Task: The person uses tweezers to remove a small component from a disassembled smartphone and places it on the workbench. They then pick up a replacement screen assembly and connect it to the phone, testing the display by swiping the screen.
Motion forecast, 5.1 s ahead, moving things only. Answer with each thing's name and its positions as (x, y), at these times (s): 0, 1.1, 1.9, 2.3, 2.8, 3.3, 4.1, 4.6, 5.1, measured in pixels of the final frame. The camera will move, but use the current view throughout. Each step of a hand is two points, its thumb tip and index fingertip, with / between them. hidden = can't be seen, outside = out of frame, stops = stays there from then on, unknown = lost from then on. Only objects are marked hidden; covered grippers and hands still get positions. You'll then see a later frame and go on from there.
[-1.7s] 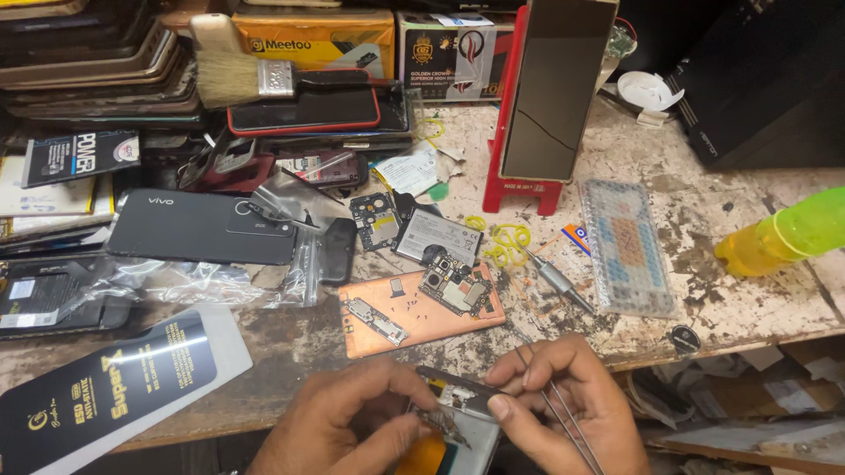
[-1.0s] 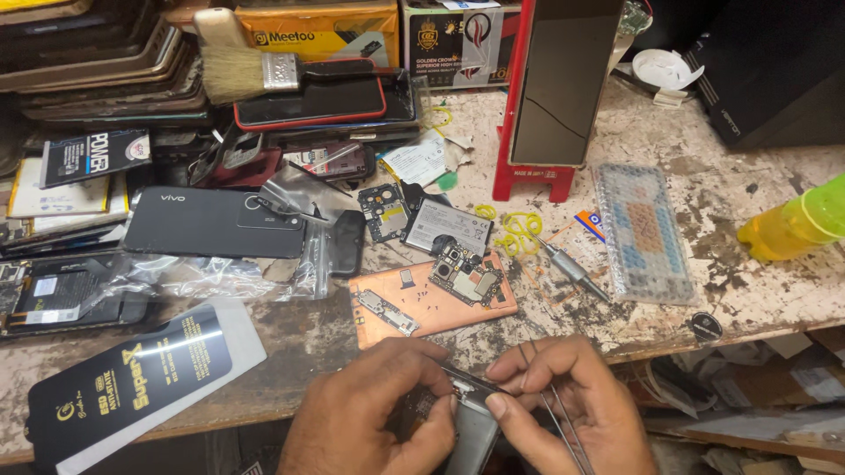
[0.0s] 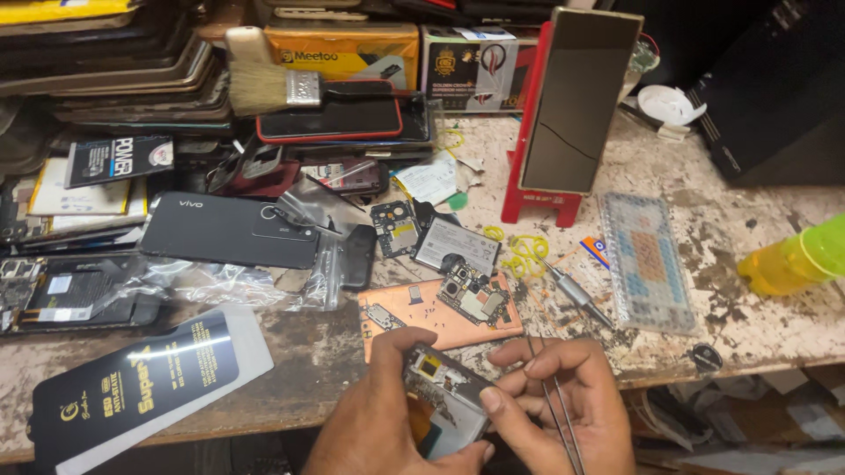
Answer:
opened smartphone frame with orange flex cable: (446, 406) (424, 417) stops
black tweezers: (558, 414) (549, 425) (555, 415) (561, 417) (548, 420) (550, 413) (521, 427) (515, 428) (506, 431)
left hand: (478, 450)/(415, 328) outside/(412, 353) outside/(424, 356) (442, 474)/(421, 351) (437, 473)/(423, 353) (443, 468)/(426, 354) (439, 466)/(421, 342) (440, 468)/(423, 346) (438, 470)/(425, 351)
right hand: (498, 395)/(535, 365) (500, 410)/(507, 402) (508, 409)/(509, 385) (494, 402)/(523, 400) (480, 412)/(505, 411) (482, 404)/(514, 410) (471, 405)/(496, 411) (472, 418)/(491, 410) (468, 423)/(493, 408)

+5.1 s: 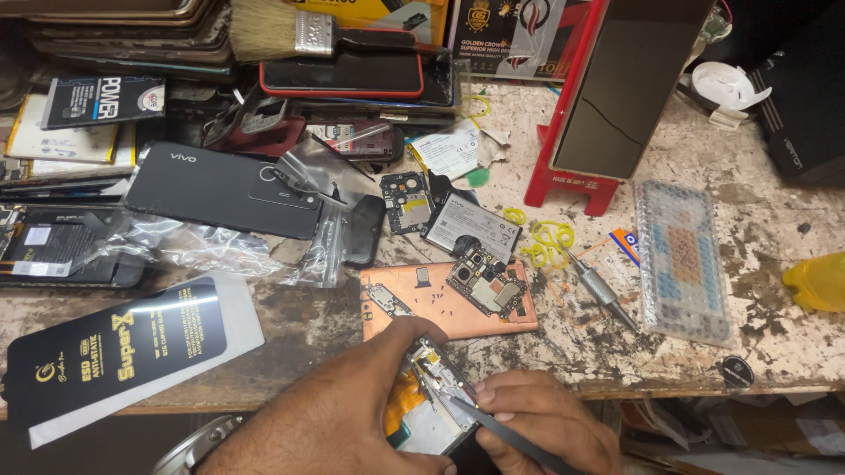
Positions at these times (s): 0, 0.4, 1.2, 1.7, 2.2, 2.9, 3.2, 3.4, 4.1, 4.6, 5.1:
opened smartphone frame with orange flex cable: (430, 409) (433, 410) (433, 413) (433, 412) (437, 413) (439, 420) (440, 425) stops
black tweezers: (519, 441) (536, 436) (563, 434) (565, 437) (618, 414) (472, 458) (455, 435) (462, 419) (476, 405) (463, 419) (446, 415)
right hand: (476, 427)/(506, 414) (498, 419)/(517, 408) (490, 411)/(514, 413) (495, 414)/(513, 412) (554, 397)/(585, 380) (459, 420)/(459, 393) (473, 425)/(448, 384) (469, 420)/(457, 398) (480, 415)/(466, 399) (480, 428)/(460, 394) (475, 423)/(463, 401)

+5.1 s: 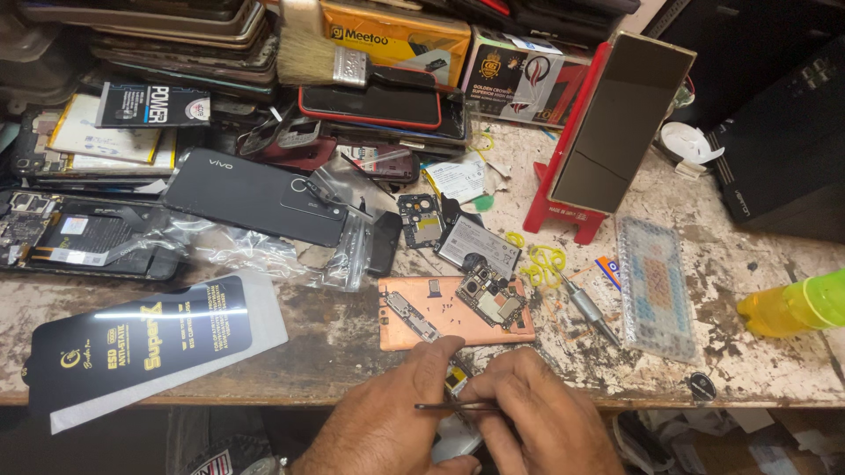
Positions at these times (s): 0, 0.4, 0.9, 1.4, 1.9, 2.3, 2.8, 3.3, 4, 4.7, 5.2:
opened smartphone frame with orange flex cable: (456, 425) (457, 423) (447, 399) (401, 372) (440, 376) (465, 385) (505, 387) (520, 390) (515, 386) (423, 370) (380, 357)
black tweezers: (462, 408) (457, 409) (655, 374) (600, 399) (547, 388) (507, 379) (543, 415) (559, 408) (574, 413) (577, 350) (564, 361)
left hand: (462, 472)/(445, 339) (461, 464)/(446, 337) (470, 443)/(457, 340) (355, 391)/(469, 319) (477, 421)/(434, 293) (476, 426)/(437, 290) (474, 401)/(493, 296) (489, 400)/(508, 302) (511, 412)/(513, 300) (450, 389)/(423, 294) (401, 366)/(372, 270)
right hand: (488, 416)/(478, 395) (488, 422)/(477, 398) (668, 373)/(593, 369) (536, 388)/(545, 368) (591, 363)/(565, 352) (507, 383)/(503, 346) (517, 370)/(540, 359) (532, 373)/(553, 364) (534, 368)/(558, 372) (571, 329)/(576, 318) (515, 348)/(500, 322)

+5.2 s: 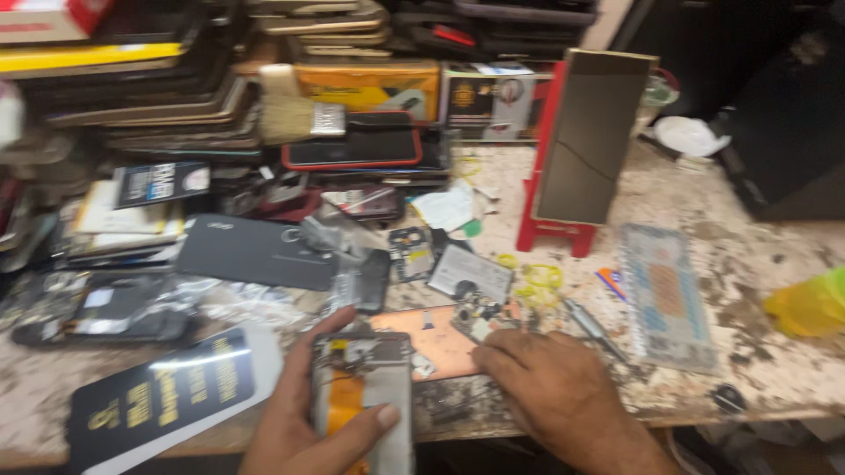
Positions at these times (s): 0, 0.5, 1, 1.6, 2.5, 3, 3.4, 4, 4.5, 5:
opened smartphone frame with orange flex cable: (363, 402) (382, 406) (415, 410) (417, 409) (415, 398) (424, 392) (427, 394) (421, 396) (428, 400) (418, 393)
black tweezers: (548, 389) (534, 403) (482, 446) (470, 432) (458, 404) (464, 415) (468, 425) (475, 439) (477, 439) (463, 432)
left hand: (383, 410)/(351, 317) (395, 417)/(363, 316) (432, 421)/(414, 319) (439, 437)/(435, 335) (387, 367)/(419, 339) (368, 357)/(409, 338) (374, 363)/(418, 347) (377, 361)/(428, 345) (398, 388)/(411, 352) (401, 384)/(393, 339)
right hand: (500, 380)/(478, 355) (516, 387)/(506, 363) (435, 415)/(444, 384) (439, 393)/(447, 374) (429, 387)/(440, 365) (446, 406)/(443, 383) (437, 427)/(442, 396) (437, 396)/(442, 363) (438, 391)/(449, 379) (433, 381)/(443, 369)

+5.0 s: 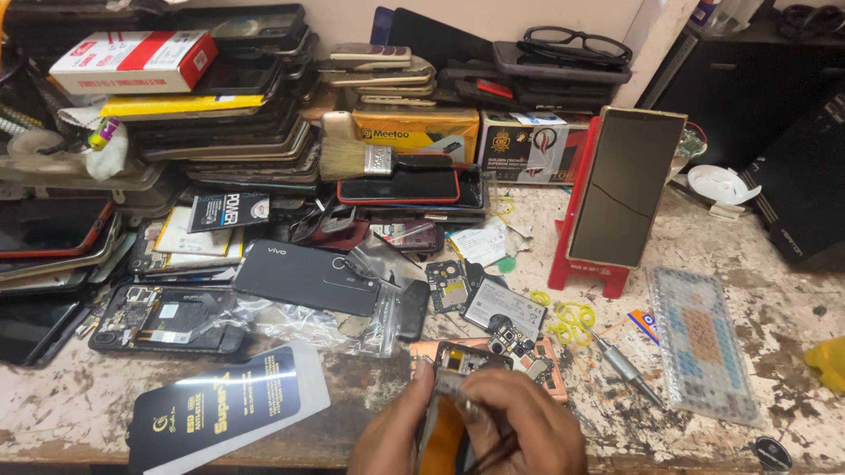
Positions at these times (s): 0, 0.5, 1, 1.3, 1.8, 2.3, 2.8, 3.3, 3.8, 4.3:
opened smartphone frame with orange flex cable: (449, 417) (447, 413) (465, 399) (476, 391) (487, 428) (482, 428) (476, 433) (473, 432) (465, 427) (447, 408)
black tweezers: (494, 455) (488, 430) (501, 417) (509, 408) (532, 409) (530, 416) (524, 440) (519, 451) (506, 414) (497, 377)
left hand: (434, 407)/(427, 363) (431, 383)/(446, 364) (455, 347)/(485, 354) (446, 331)/(487, 341) (477, 354)/(531, 391) (468, 355)/(516, 392) (465, 360)/(503, 373) (457, 360)/(495, 377) (446, 355)/(490, 369) (415, 343)/(441, 351)
right hand: (466, 404)/(476, 393) (466, 414)/(466, 374) (468, 409)/(470, 382) (498, 391)/(503, 365) (515, 405)/(506, 376) (506, 408)/(503, 385) (502, 416)/(504, 394) (505, 420)/(502, 401) (485, 401)/(489, 369) (480, 395)/(490, 344)

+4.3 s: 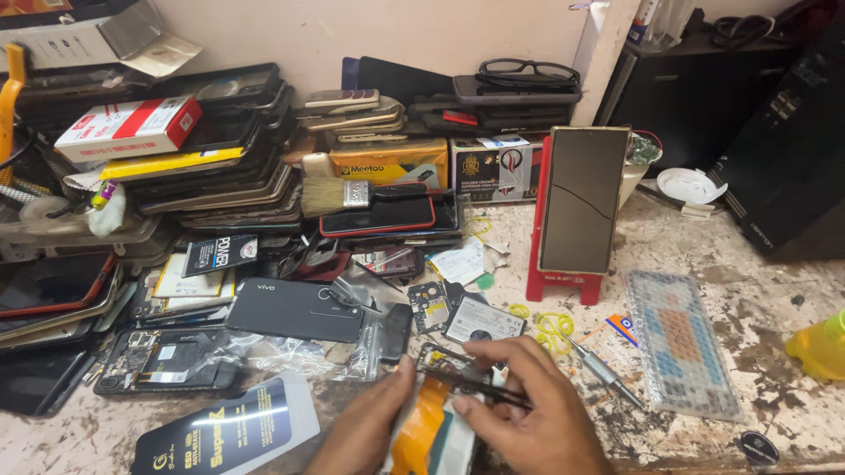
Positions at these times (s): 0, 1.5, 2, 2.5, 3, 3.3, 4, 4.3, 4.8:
opened smartphone frame with orange flex cable: (438, 422) (370, 405) (432, 415) (479, 425) (481, 431) (479, 434) (471, 435) (470, 432) (464, 439)
black tweezers: (481, 388) (479, 446) hidden hidden hidden hidden hidden hidden hidden
left hand: (404, 362)/(434, 368) (356, 372)/(360, 333) (411, 388)/(415, 355) (467, 418)/(466, 364) (453, 454)/(471, 367) (454, 454)/(471, 369) (434, 388)/(485, 372) (439, 393)/(495, 421) (439, 386)/(501, 413)
right hand: (466, 406)/(473, 356) (517, 457)/(519, 436) (520, 428)/(532, 416) (485, 416)/(491, 369) (492, 419)/(495, 390) (491, 433)/(483, 382) (480, 427)/(481, 398) (482, 417)/(480, 392) (488, 422)/(482, 403)

